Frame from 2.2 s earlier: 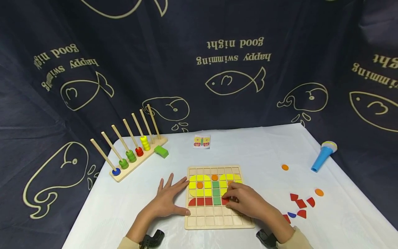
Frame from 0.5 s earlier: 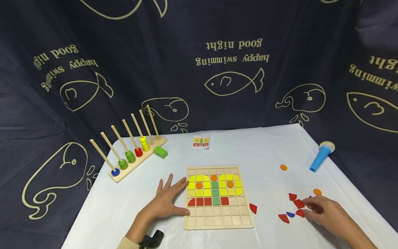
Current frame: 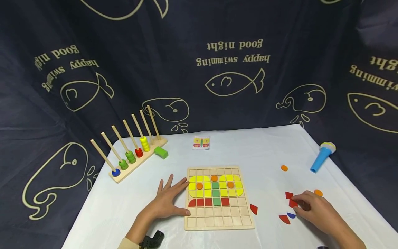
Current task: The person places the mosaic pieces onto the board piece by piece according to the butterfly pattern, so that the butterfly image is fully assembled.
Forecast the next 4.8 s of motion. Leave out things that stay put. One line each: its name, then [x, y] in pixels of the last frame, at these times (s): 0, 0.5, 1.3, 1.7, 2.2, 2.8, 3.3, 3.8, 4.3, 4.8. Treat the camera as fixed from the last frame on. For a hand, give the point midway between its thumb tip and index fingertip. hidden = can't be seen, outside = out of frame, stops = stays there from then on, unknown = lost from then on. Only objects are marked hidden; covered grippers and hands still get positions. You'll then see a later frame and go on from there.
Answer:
red square tile: [294, 203] [290, 202] [268, 197] [253, 198] [238, 201] [233, 201] stops
right hand: [294, 207] [291, 207] [268, 200] [253, 201] [238, 205] [237, 203] [255, 212] [253, 207] [262, 208] [264, 213]

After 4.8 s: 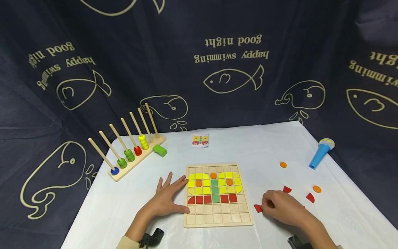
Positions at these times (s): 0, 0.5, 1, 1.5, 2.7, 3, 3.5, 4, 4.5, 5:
red quarter-circle tile: [258, 208] [258, 204] [245, 197] [241, 198] stops
red quarter-circle tile: [287, 190] [287, 190] [287, 190] [287, 190] [286, 190] [280, 195] [271, 195] [268, 194] [264, 195] [262, 195]
right hand: [263, 210] [257, 208] [246, 200] [240, 200] [284, 190] [281, 195] [273, 199] [272, 199] [263, 198] [260, 198]

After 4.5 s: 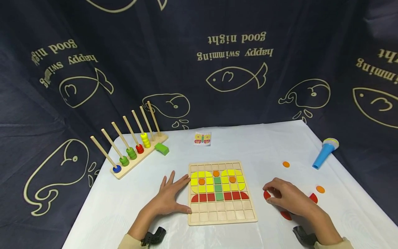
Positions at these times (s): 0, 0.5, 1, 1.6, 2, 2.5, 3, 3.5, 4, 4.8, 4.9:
red quarter-circle tile: [267, 195] [265, 194] [251, 193] [226, 195] [206, 201] [194, 207] stops
right hand: [266, 198] [262, 198] [252, 197] [225, 197] [204, 204] [194, 211] [193, 210] [198, 209] [228, 190] [291, 163] [293, 163]

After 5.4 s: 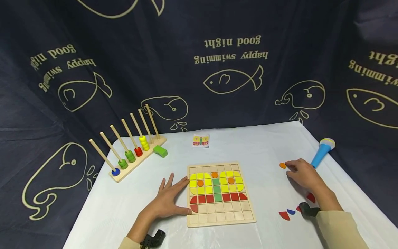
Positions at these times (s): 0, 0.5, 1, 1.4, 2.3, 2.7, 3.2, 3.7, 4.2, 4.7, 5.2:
orange round tile: [283, 165] [282, 166] [276, 166] [275, 169] [258, 174] [251, 179] [239, 186] [222, 195] [205, 203] [201, 207] [202, 209]
right hand: [287, 170] [282, 169] [278, 169] [274, 171] [258, 176] [251, 180] [238, 187] [221, 197] [204, 206] [200, 210] [202, 211]

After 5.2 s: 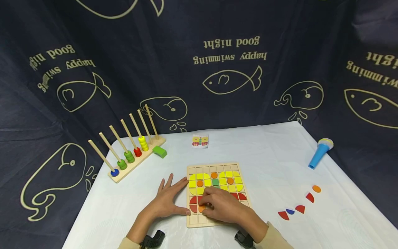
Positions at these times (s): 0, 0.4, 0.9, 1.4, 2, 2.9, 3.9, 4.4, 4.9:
red quarter-circle tile: [284, 215] [284, 215] [284, 215] [284, 215] [274, 206] [257, 204] [233, 204] [221, 205] [213, 208]
right hand: [201, 211] [222, 204] [262, 210] [284, 219] [270, 209] [255, 207] [231, 207] [219, 209] [210, 211]

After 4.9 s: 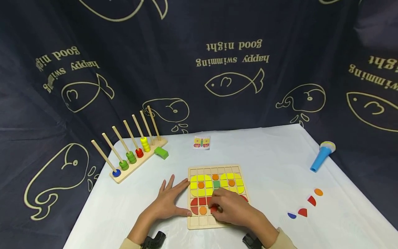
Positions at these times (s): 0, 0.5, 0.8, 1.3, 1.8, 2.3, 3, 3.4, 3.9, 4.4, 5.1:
blue semicircle tile: [292, 216] [292, 216] [292, 216] [292, 216] hidden hidden [292, 215] [286, 212] [269, 206] [254, 204] [226, 206]
right hand: [211, 213] [210, 211] [212, 210] [225, 207] [248, 206] [268, 211] [293, 220] [287, 216] [270, 210] [253, 207] [226, 209]

